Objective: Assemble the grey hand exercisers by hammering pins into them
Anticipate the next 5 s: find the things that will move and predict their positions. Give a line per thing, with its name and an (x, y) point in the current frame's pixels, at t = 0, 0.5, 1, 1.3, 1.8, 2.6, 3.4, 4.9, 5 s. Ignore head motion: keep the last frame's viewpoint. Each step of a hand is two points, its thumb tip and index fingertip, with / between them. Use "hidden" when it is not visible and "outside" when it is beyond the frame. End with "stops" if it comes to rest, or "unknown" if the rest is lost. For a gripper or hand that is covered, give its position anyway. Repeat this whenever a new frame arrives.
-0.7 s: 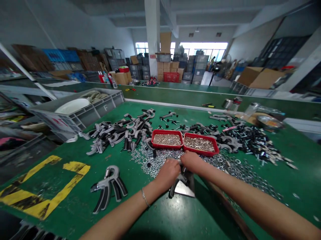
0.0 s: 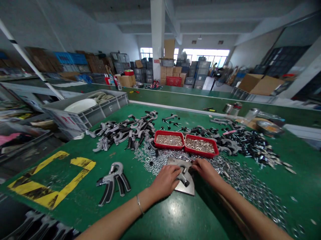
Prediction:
claw hammer with wooden handle: (217, 193) (213, 187) (210, 180) (206, 174) (203, 180) (212, 189) stops
right hand: (193, 164)/(192, 167) (188, 163)/(189, 166) (208, 179)/(213, 180) (204, 177)/(203, 178) (199, 181)/(202, 189) (195, 166)/(193, 163) (192, 160)/(193, 164) (188, 161)/(192, 163) (188, 162)/(191, 163)

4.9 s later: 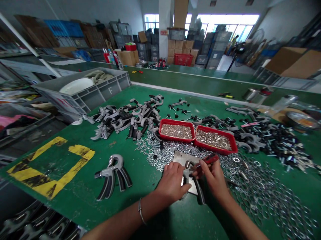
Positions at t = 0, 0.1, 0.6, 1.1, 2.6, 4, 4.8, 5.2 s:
claw hammer with wooden handle: (235, 205) (235, 205) (235, 205) (235, 205) (235, 205) (230, 194) (229, 193) (233, 197)
red-handled screwdriver: (205, 163) (205, 162) (202, 165) (213, 164) stops
left hand: (190, 185)/(187, 171) (191, 186)/(187, 171) (191, 186)/(187, 171) (169, 127)/(171, 129) (183, 170)/(185, 172) (175, 130)/(172, 128) (190, 159)/(190, 162) (190, 158)/(190, 160)
right hand: (201, 161)/(205, 163) (200, 162)/(204, 163) (206, 152)/(204, 160) (195, 139)/(196, 141) (193, 176)/(191, 176) (232, 211)/(226, 211) (226, 199)/(220, 202) (227, 201)/(220, 203)

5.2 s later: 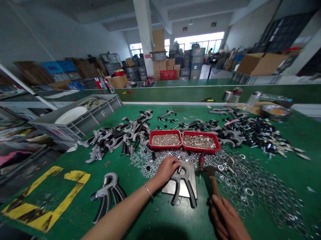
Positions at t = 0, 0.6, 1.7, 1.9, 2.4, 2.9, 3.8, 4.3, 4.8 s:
grey and black hand exerciser: (182, 178) (181, 178) (180, 179) (178, 178) (139, 186) (115, 187) (106, 192) stops
claw hammer with wooden handle: (216, 190) (211, 186) (198, 168) (196, 172) hidden hidden (211, 200) stops
small steel coil spring: hidden hidden hidden hidden hidden hidden (221, 177) (195, 204) hidden
left hand: (179, 163)/(180, 165) (181, 165)/(180, 166) (174, 179)/(174, 176) (173, 176)/(172, 176) (136, 185)/(136, 180) (129, 177)/(133, 174) (164, 179)/(164, 176) (191, 207)/(190, 203) (144, 162)/(140, 158)
right hand: (213, 196)/(211, 201) (209, 194)/(210, 201) (197, 172)/(199, 179) (199, 180)/(202, 188) unknown

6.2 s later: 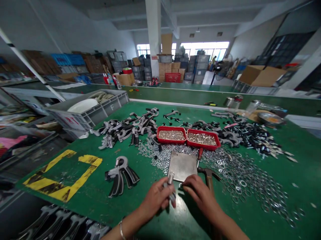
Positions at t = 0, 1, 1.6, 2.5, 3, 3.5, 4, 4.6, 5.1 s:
grey and black exerciser handle: (170, 191) (176, 183) (183, 186) (190, 169) (190, 170) (187, 177) (188, 177) (185, 180) (182, 180)
small steel coil spring: (171, 178) (174, 174) (180, 175) (187, 158) (186, 156) (184, 162) (188, 169) (183, 172) (181, 170)
adjusting screw with black knob: hidden hidden hidden (237, 145) (204, 173) (196, 175) (195, 182) (191, 186) (187, 188)
left hand: (175, 186)/(176, 190) (178, 176)/(180, 177) (186, 179)/(187, 179) (191, 158)/(191, 166) (190, 157)/(193, 164) (190, 164)/(191, 167) (191, 172)/(190, 173) (187, 175)/(186, 179) (186, 176)/(186, 179)
right hand: (185, 190)/(183, 192) (188, 180)/(184, 180) (190, 195)/(184, 184) (237, 142)/(239, 142) (211, 177)/(205, 174) (200, 183)/(196, 173) (197, 179)/(193, 185) (194, 180)/(186, 200) (189, 189)/(186, 194)

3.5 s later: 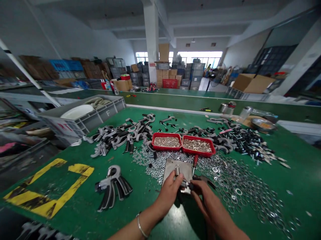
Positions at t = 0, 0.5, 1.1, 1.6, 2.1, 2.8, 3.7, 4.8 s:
grey and black exerciser handle: (181, 187) (182, 188) (179, 190) (177, 191) (180, 189) (181, 196) (182, 196) (183, 190)
small steel coil spring: (177, 171) (181, 179) (177, 182) (175, 180) (180, 185) (183, 192) (181, 188) (181, 183)
adjusting screw with black knob: (190, 185) (188, 193) (185, 197) (181, 199) (186, 189) (188, 195) (189, 199) (187, 196)
left hand: (183, 174)/(185, 177) (184, 182)/(183, 184) (180, 185)/(179, 189) (179, 186)/(179, 190) (182, 181)/(184, 182) (184, 186)/(186, 188) (185, 188)/(186, 190) (184, 185)/(185, 188)
right hand: (194, 194)/(189, 183) (190, 190)/(186, 196) (187, 191)/(179, 212) (182, 201)/(180, 206) (189, 189)/(184, 205) (189, 188)/(183, 199) (189, 197)/(184, 215) (187, 193)/(187, 203)

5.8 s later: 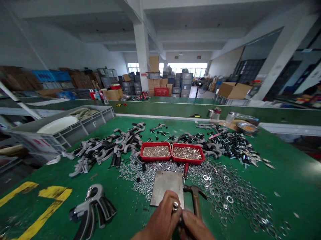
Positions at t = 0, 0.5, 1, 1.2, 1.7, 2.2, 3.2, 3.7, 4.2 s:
claw hammer with wooden handle: (197, 209) (198, 204) (198, 198) (199, 196) (197, 194) (186, 176) (179, 174) (175, 161) (175, 161)
grey and black exerciser handle: (176, 213) (164, 180) (164, 180) (164, 180) (165, 178) (166, 180) (166, 180) (172, 189) (179, 199)
small steel coil spring: (175, 206) (174, 177) (174, 177) (174, 177) (173, 177) (173, 177) (173, 175) hidden hidden
adjusting screw with black knob: (170, 193) (168, 187) (168, 187) (168, 187) (168, 187) hidden hidden hidden hidden
grey and black exerciser handle: hidden hidden hidden hidden hidden hidden hidden (131, 131) (130, 121)
left hand: (178, 203)/(181, 206) (180, 165)/(179, 164) (183, 151)/(183, 151) (178, 158)/(180, 156) (167, 172)/(167, 174) (171, 191)/(166, 165) (175, 191)/(162, 170) (133, 135)/(138, 129) (134, 123)/(131, 122)

